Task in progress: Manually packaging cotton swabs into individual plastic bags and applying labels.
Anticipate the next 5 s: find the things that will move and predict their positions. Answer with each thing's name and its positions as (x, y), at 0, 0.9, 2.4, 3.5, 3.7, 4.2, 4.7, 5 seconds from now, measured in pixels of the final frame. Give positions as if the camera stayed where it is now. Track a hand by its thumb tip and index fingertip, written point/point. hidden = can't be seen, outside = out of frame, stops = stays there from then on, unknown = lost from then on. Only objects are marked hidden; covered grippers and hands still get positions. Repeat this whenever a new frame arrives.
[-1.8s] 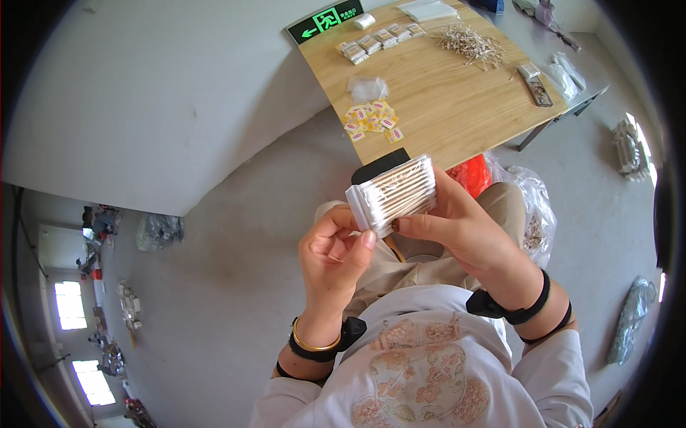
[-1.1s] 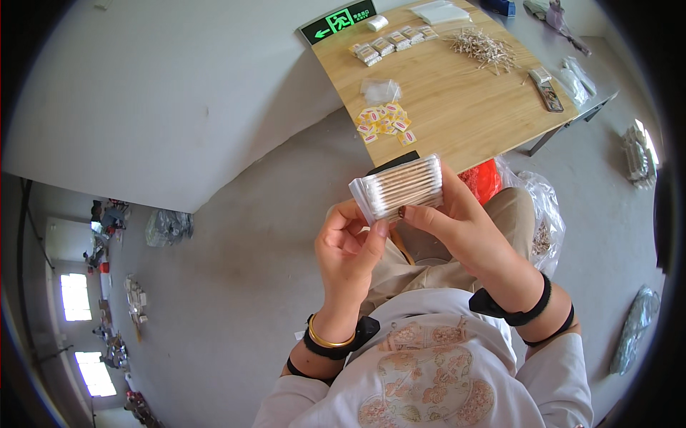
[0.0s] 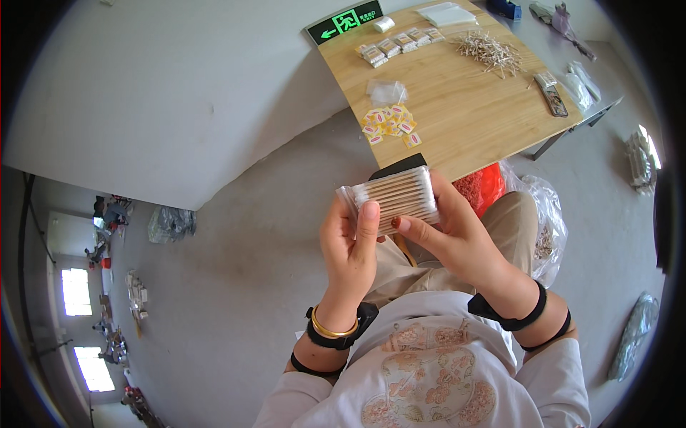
clear plastic bag of cotton swabs: (390, 201) (403, 212) (391, 210) (391, 205) (392, 205) (398, 203) (396, 197) (392, 200)
left hand: (371, 204)/(375, 203) (379, 230)/(378, 234) (410, 238)/(402, 207) (413, 234)/(389, 189) (416, 234)/(391, 189) (418, 226)/(411, 193) (415, 221)/(407, 188) (417, 222)/(401, 188)
right hand: (400, 218)/(398, 193) (431, 211)/(412, 189) (433, 244)/(421, 197) (435, 237)/(419, 189) (434, 232)/(420, 188) (436, 230)/(424, 188) (439, 229)/(432, 183) (434, 218)/(432, 192)

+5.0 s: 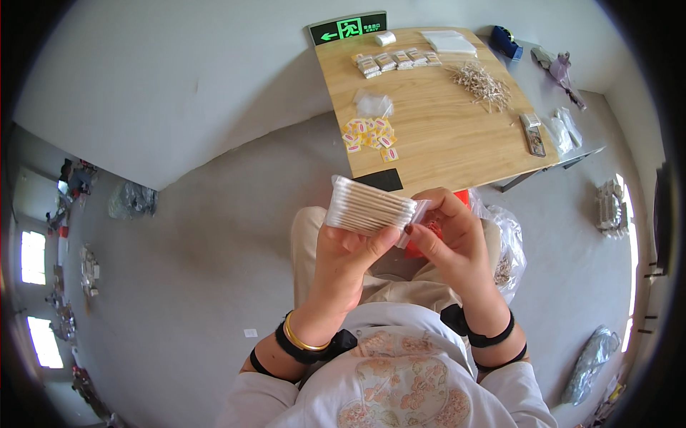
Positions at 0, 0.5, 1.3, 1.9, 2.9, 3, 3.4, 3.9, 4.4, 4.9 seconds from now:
clear plastic bag of cotton swabs: (373, 210) (380, 238) (391, 245) (402, 252) (413, 252) (412, 250) (409, 242) (398, 236) (395, 237) (400, 240)
left hand: (396, 234)/(384, 200) (378, 262)/(376, 232) (397, 253)/(388, 235) (395, 254)/(392, 239) (406, 252)/(405, 237) (406, 251)/(403, 236) (406, 250)/(400, 233) (399, 244)/(393, 224) (390, 244)/(386, 226) (395, 252)/(390, 230)
right hand: (411, 232)/(412, 208) (421, 224)/(418, 207) (416, 248)/(416, 229) (424, 245)/(425, 230) (433, 245)/(433, 231) (433, 242)/(431, 229) (429, 240)/(425, 217) (415, 236)/(414, 209) (411, 236)/(414, 207) (418, 243)/(417, 216)

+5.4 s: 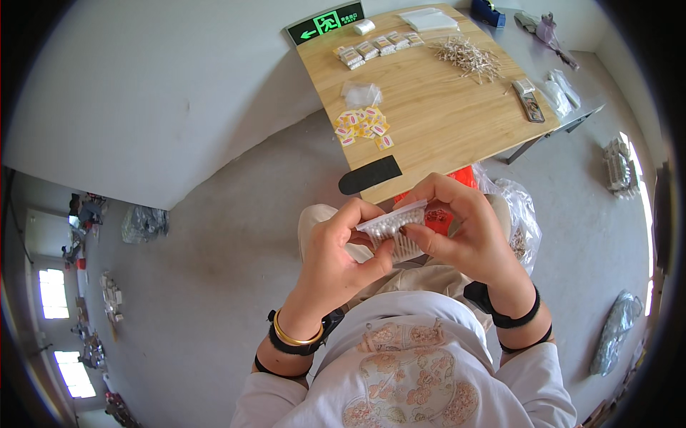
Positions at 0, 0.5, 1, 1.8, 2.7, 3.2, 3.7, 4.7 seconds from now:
clear plastic bag of cotton swabs: (396, 230) (394, 227) (402, 225) (398, 225) (402, 250) (399, 266) (414, 260) (408, 252)
left hand: (390, 244)/(382, 225) (392, 238)/(382, 222) (396, 240)/(386, 214) (396, 240)/(385, 211) (391, 253)/(389, 227) (411, 269)/(400, 239) (402, 272)/(391, 248) (392, 258)/(374, 227)
right hand: (409, 234)/(408, 208) (401, 232)/(404, 204) (407, 215)/(409, 193) (407, 215)/(397, 196) (403, 263)/(394, 233) (415, 282)/(400, 245) (426, 271)/(418, 236) (418, 248)/(411, 228)

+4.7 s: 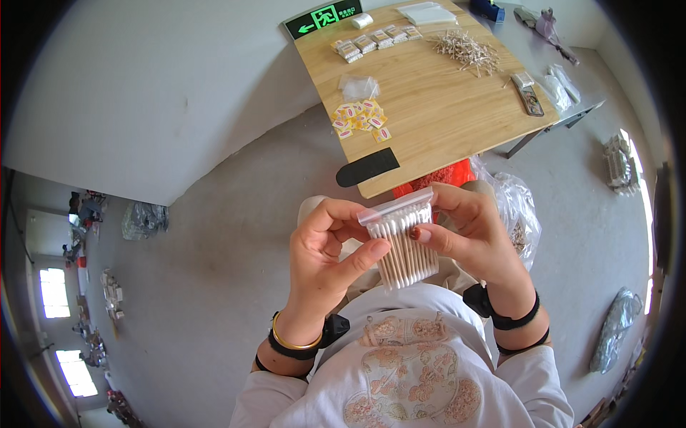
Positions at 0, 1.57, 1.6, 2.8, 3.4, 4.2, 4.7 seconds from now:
clear plastic bag of cotton swabs: (403, 241) (409, 229) (410, 229) (401, 234) (401, 230) (405, 223) (401, 246)
left hand: (387, 247)/(369, 216) (396, 237)/(379, 232) (397, 238)/(381, 233) (394, 232)/(379, 209) (395, 233)/(383, 214) (407, 241)/(389, 215) (404, 250)/(399, 223)
right hand: (413, 237)/(406, 217) (417, 240)/(418, 212) (418, 240)/(420, 212) (414, 236)/(409, 214) (412, 234)/(407, 208) (413, 234)/(408, 203) (399, 275)/(385, 227)

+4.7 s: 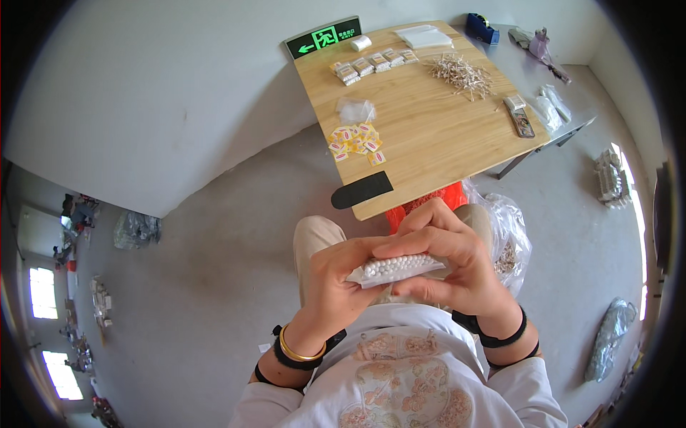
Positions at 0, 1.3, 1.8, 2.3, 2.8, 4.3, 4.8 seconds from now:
left hand: (399, 271)/(395, 246) (395, 280)/(386, 249) (403, 287)/(392, 259) (403, 286)/(391, 253) (404, 286)/(388, 254) (402, 284)/(389, 251) (400, 284)/(384, 259)
right hand: (396, 295)/(383, 251) (389, 263)/(380, 255) (385, 262)/(379, 255) (378, 263)/(369, 255) (379, 264)/(370, 257) (380, 273)/(377, 267) (381, 274)/(376, 267)

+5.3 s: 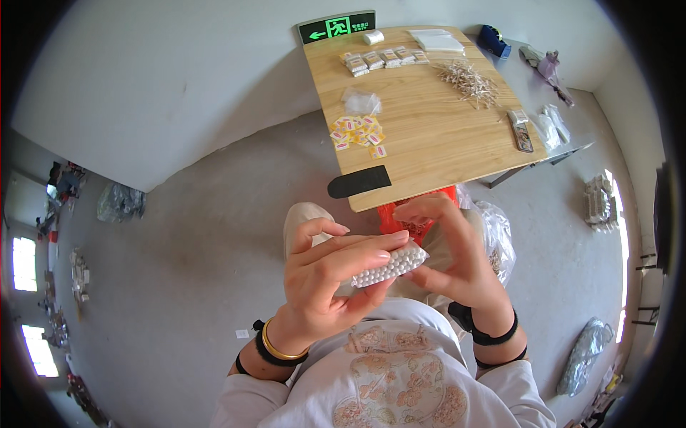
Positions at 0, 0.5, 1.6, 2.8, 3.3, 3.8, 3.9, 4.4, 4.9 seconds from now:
clear plastic bag of cotton swabs: (386, 263) (390, 272) (391, 280) (390, 284) (400, 285) (398, 282) (396, 280) (405, 276) (406, 279)
left hand: (389, 270)/(376, 256) (393, 278)/(385, 263) (395, 287)/(395, 274) (403, 291)/(400, 272) (412, 295)/(403, 269) (404, 291)/(399, 255) (404, 291)/(395, 254) (402, 291)/(393, 251) (399, 283)/(405, 257)
right hand: (401, 271)/(403, 221) (411, 282)/(415, 246) (422, 288)/(432, 271) (426, 292)/(421, 281) (430, 294)/(426, 278) (432, 291)/(424, 278) (432, 288)/(422, 276) (431, 291)/(423, 268) (427, 286)/(426, 270)

